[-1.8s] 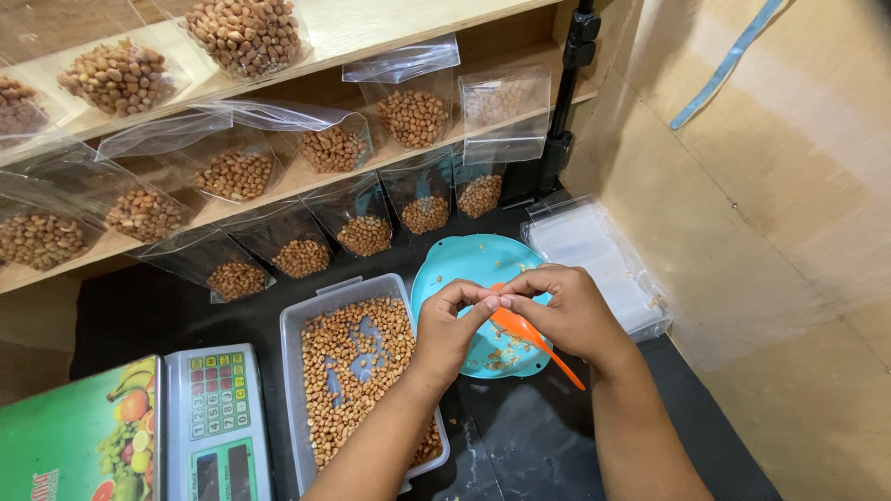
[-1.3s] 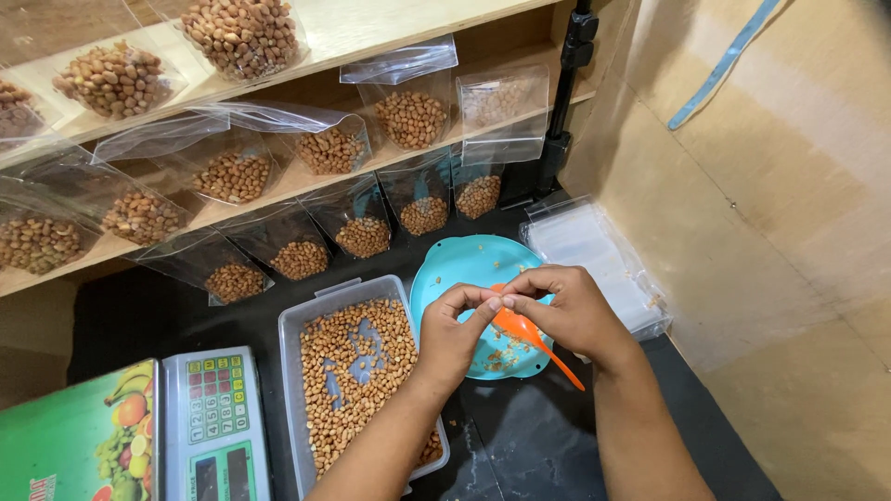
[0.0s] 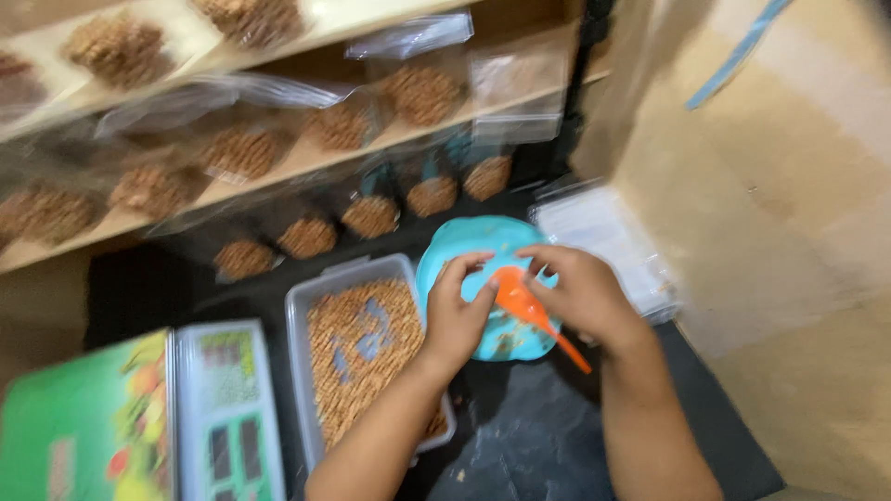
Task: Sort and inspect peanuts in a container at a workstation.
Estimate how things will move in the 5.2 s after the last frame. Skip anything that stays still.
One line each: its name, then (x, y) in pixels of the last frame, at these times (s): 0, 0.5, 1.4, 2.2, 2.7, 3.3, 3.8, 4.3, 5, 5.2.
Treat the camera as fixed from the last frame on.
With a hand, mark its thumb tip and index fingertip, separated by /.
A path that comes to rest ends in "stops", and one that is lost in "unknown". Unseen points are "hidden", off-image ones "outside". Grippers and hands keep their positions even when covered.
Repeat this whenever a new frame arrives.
left hand: (496, 280)/(489, 256) (292, 472)/(257, 428) (353, 341)/(360, 326) (373, 486)/(365, 438) (374, 438)/(374, 432) (373, 345)/(373, 306) (367, 345)/(370, 314) (365, 353)/(369, 316) (371, 352)/(377, 332) (384, 329)/(385, 312)
right hand: (529, 283)/(523, 258) (447, 396)/(424, 346) (354, 346)/(353, 335) (378, 489)/(362, 460) (393, 384)/(390, 373) (404, 326)/(401, 322) (402, 326)/(401, 320) (408, 326)/(403, 315) (403, 337)/(389, 325) (408, 350)/(409, 335)

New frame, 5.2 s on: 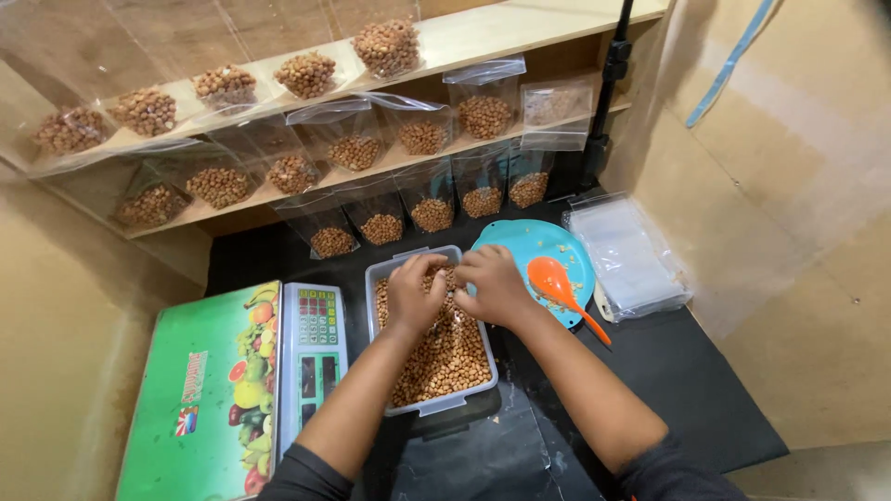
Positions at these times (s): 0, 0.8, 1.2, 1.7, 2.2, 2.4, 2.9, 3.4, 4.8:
peanut: hidden (560, 267) (558, 267) (553, 268) (554, 264) (554, 262) (554, 264) (542, 255) (555, 262)
left hand: (443, 277)/(446, 262) (558, 273)/(555, 265) (557, 275)/(554, 266) (548, 273)/(548, 270) (551, 269)/(550, 265) (550, 266)/(547, 264) (550, 268)/(546, 268) (543, 257)/(539, 259) (549, 262)/(547, 259)
right hand: (461, 296)/(462, 285) (561, 268)/(570, 262) (559, 268)/(566, 261) (556, 271)/(561, 264) (557, 269)/(561, 261) (557, 266)/(561, 259) (557, 271)/(561, 263) (565, 271)/(567, 266) (557, 268)/(562, 263)

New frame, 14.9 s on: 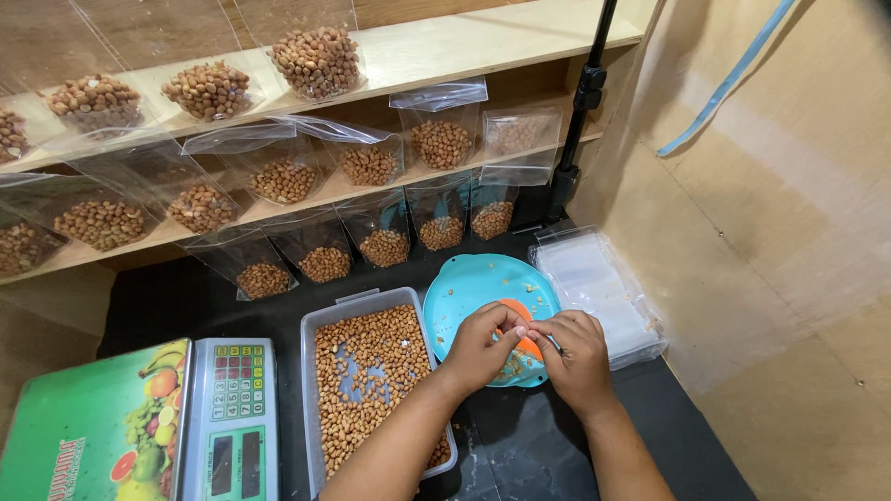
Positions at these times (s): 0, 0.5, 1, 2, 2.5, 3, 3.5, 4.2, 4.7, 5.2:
left hand: (524, 328)/(522, 330) (524, 330)/(522, 330) (522, 327)/(519, 327) (525, 331)/(522, 334) (528, 326)/(523, 325) (529, 328)/(523, 328) (525, 325)/(519, 324) (517, 320)/(509, 286) stops
right hand: (532, 334)/(531, 326) (531, 333)/(532, 324) (528, 338)/(529, 323) (531, 341)/(531, 331) (529, 334)/(534, 325) (530, 335)/(533, 332) (535, 331)/(539, 331) (545, 323)/(546, 305) stops

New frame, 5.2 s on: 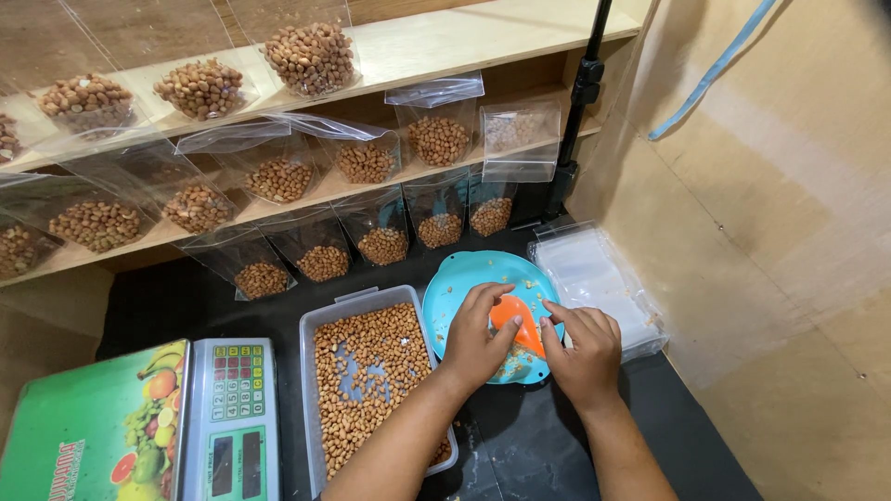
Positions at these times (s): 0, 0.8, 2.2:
right hand: (544, 321)/(545, 305) (545, 322)/(543, 306) (530, 358)/(534, 345)

